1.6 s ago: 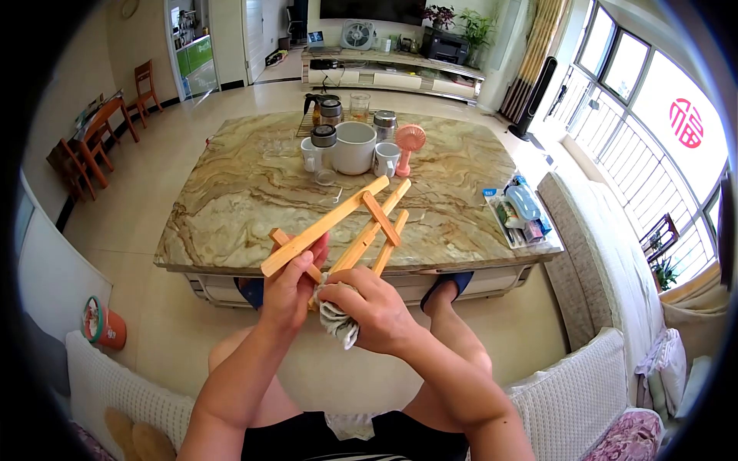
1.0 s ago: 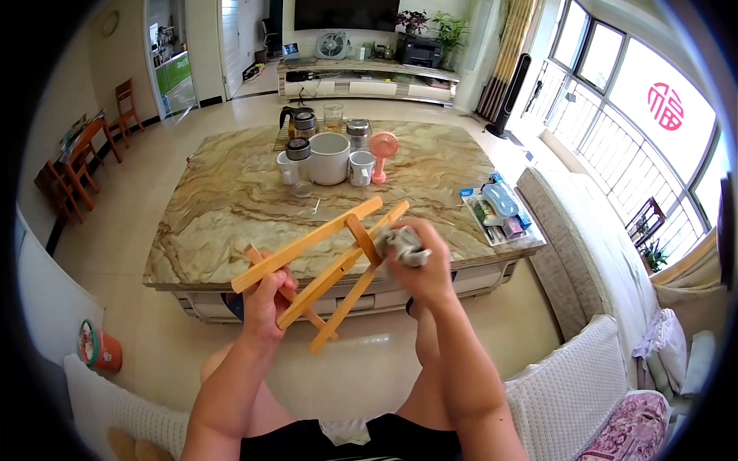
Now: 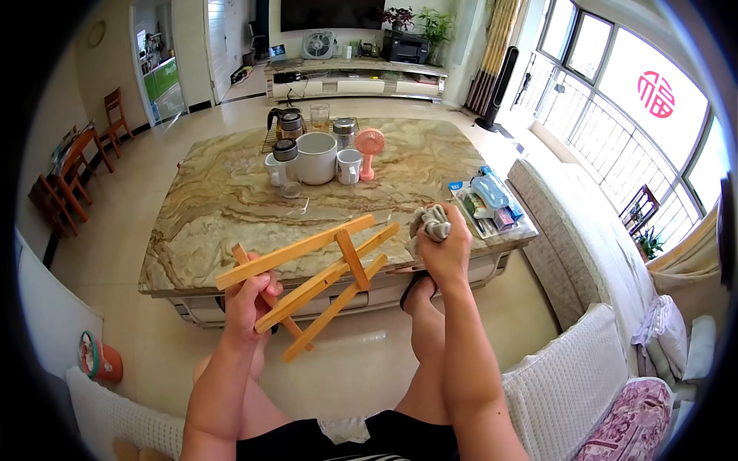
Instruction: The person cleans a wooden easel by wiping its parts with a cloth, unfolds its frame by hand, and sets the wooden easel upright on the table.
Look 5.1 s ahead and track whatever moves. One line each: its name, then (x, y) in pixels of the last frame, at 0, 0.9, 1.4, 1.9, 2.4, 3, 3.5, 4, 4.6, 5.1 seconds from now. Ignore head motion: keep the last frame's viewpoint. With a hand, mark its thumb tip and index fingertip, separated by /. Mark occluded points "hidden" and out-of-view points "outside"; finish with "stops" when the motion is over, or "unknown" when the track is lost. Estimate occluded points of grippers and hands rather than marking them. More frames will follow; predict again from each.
small wooden easel: (314, 284) (312, 295) (301, 274) (279, 253) (292, 266) (303, 273) (298, 249) (296, 232) (309, 237) (310, 242)
grey cleaning cloth: (430, 226) (364, 260) (390, 241) (376, 253) (376, 241) (398, 232) (374, 258) (345, 280) (342, 264) (341, 274)
left hand: (265, 277)/(257, 256) (293, 300)/(285, 286) (255, 270)/(248, 251) (227, 258)/(231, 239) (241, 265)/(241, 249) (252, 270)/(247, 256) (250, 260)/(252, 240) (249, 252)/(248, 236) (270, 262)/(255, 258) (270, 264)/(256, 259)
right hand: (424, 229)/(434, 210) (363, 266)/(358, 245) (385, 246)/(389, 220) (371, 261)/(374, 236) (371, 247)/(376, 224) (395, 234)/(402, 214) (366, 247)/(365, 226) (330, 279)/(332, 254) (321, 275)/(350, 242) (324, 279)/(341, 254)

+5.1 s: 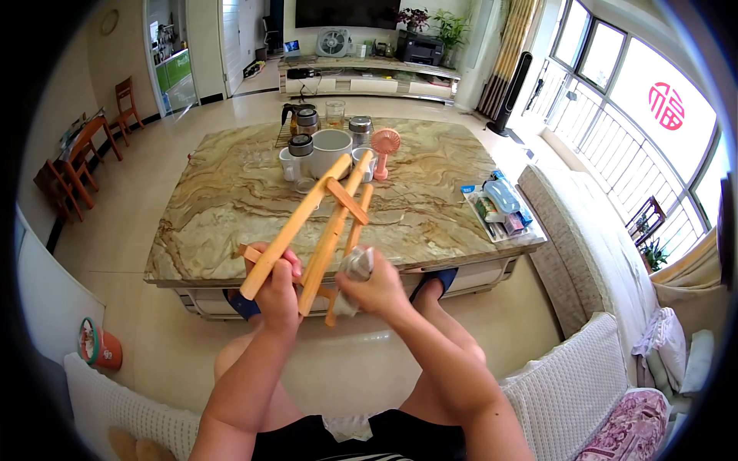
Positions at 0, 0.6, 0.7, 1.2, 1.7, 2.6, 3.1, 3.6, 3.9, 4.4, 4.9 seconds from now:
small wooden easel: (327, 237) (326, 231) (328, 234) (395, 213) (358, 231) (375, 252) (380, 272) (394, 275) (383, 272) (349, 239) (372, 263)
grey cleaning cloth: (355, 271) (382, 276) (383, 277) (412, 249) (357, 278) (349, 283) (365, 261) (473, 219) (407, 239) (359, 277) (433, 228)
left hand: (286, 259)/(272, 253) (283, 248)/(281, 245) (292, 252)/(292, 248) (329, 271)/(339, 280) (357, 317)/(344, 256) (362, 330)/(367, 282) (357, 345)/(358, 288) (353, 341)/(368, 288) (359, 328)/(364, 285) (337, 306)/(334, 260) (341, 325)/(348, 275)
right hand: (338, 275)/(356, 251) (371, 267)/(356, 241) (370, 267)/(356, 239) (398, 238)/(402, 225) (341, 270)/(350, 247) (350, 277)/(346, 257) (359, 271)/(364, 247) (457, 217)/(479, 205) (400, 240)/(414, 213) (359, 289)/(360, 256) (422, 231)/(437, 207)

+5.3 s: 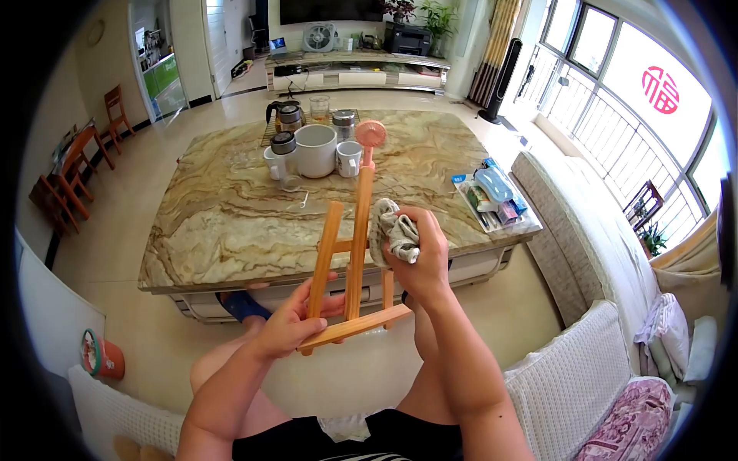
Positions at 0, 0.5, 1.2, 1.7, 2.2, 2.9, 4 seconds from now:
small wooden easel: (357, 260) (341, 252) (322, 239) (343, 251) (343, 253) (323, 235) (330, 238)
grey cleaning cloth: (393, 234) (426, 229) (379, 254) (376, 231) (364, 239) (374, 244) (351, 256)
left hand: (326, 327)/(331, 274) (314, 320)/(317, 264) (301, 304)/(300, 248) (318, 317)/(322, 268) (324, 317)/(323, 267) (312, 308)/(304, 255) (316, 312)/(313, 263)
right hand: (390, 242)/(398, 214) (423, 227)/(439, 205) (381, 263)/(381, 237) (364, 230)/(381, 207) (363, 245)/(377, 224) (355, 237)/(369, 226) (332, 245)/(356, 229)

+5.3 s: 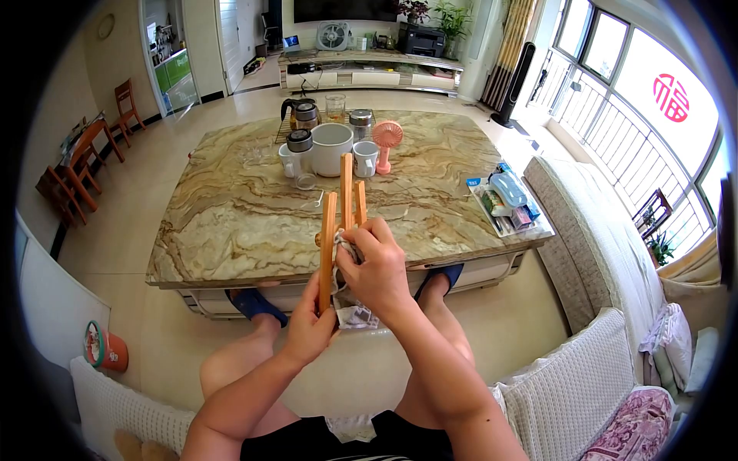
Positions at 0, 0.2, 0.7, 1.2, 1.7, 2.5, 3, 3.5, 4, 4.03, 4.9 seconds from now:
small wooden easel: (345, 242) (352, 244) (346, 240) (349, 238) (330, 230) (322, 233) (323, 255) (306, 233) (314, 235) (314, 236) (291, 227)
grey cleaning cloth: (349, 280) (357, 277) (351, 279) (350, 278) (333, 277) (320, 270) (365, 249) (335, 250) (338, 258) (337, 258) (310, 252)
left hand: (331, 310)/(324, 265) (336, 311)/(331, 266) (332, 305)/(324, 260) (333, 307)/(327, 262) (321, 300)/(313, 253) (320, 294)/(307, 245) (327, 298)/(312, 258) (306, 275)/(292, 238) (307, 274)/(296, 241) (306, 272)/(296, 241) (292, 267)/(274, 237)
right hand: (343, 248)/(347, 236) (353, 237)/(360, 223) (345, 250)/(348, 238) (343, 249)/(345, 232) (332, 257)/(334, 241) (321, 280)/(322, 266) (390, 210)/(393, 202) (354, 265)/(352, 245) (355, 280)/(345, 258) (352, 282)/(342, 261) (331, 277)/(328, 257)

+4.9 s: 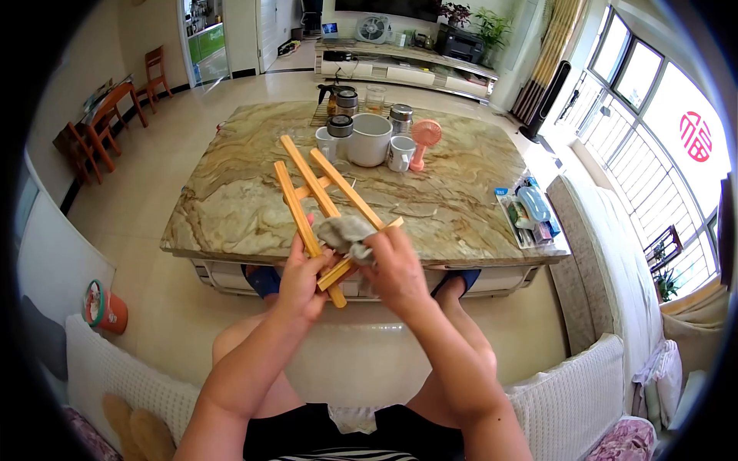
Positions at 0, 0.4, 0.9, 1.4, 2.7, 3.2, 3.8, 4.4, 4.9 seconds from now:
small wooden easel: (331, 210) (325, 203) (322, 200) (331, 195) (330, 193) (328, 209) (339, 208) (330, 209) (337, 205)
grey cleaning cloth: (348, 237) (413, 226) (435, 244) (416, 227) (410, 244) (430, 235) (439, 229) (368, 260) (378, 259)
left hand: (328, 250)/(311, 218) (316, 244)/(303, 209) (309, 238)/(296, 207) (324, 245)/(307, 206) (323, 245)/(307, 204) (309, 242)/(301, 211) (319, 248)/(310, 213) (320, 248)/(308, 218) (324, 246)/(312, 212)
right hand: (365, 265)/(367, 244) (431, 234)/(438, 226) (437, 218)/(441, 217) (417, 239)/(417, 215) (414, 244)/(406, 227) (439, 240)/(434, 217) (445, 236)/(438, 219) (381, 268)/(368, 259) (394, 267)/(378, 255)

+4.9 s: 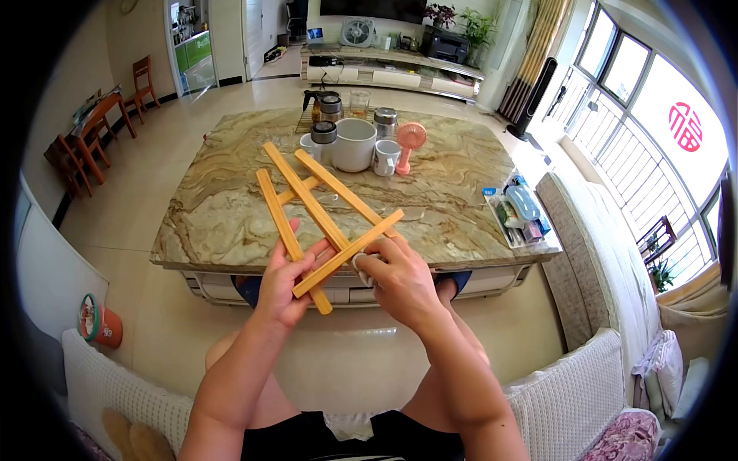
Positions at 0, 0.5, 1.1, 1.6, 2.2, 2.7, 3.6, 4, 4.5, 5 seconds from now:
small wooden easel: (319, 213) (314, 215) (318, 220) (322, 221) (327, 217) (326, 216) (325, 214) (330, 213) (332, 206) (363, 213)
grey cleaning cloth: (362, 267) (338, 286) (332, 296) (333, 297) (349, 288) (380, 276) (410, 248) (412, 255) (415, 250) (400, 251)
left hand: (309, 255)/(296, 222) (304, 249)/(289, 220) (311, 254)/(295, 226) (314, 253)/(299, 226) (319, 255)/(304, 223) (319, 257)/(304, 224) (317, 260)/(303, 223) (327, 266)/(310, 225) (328, 273)/(311, 224) (338, 285)/(332, 237)
right hand: (379, 274)/(362, 264) (360, 293)/(342, 285) (346, 297)/(329, 290) (349, 301)/(331, 294) (363, 290)/(347, 278) (385, 281)/(376, 262) (414, 259)/(410, 238) (422, 253)/(414, 235) (420, 254)/(416, 232) (409, 258)/(404, 254)

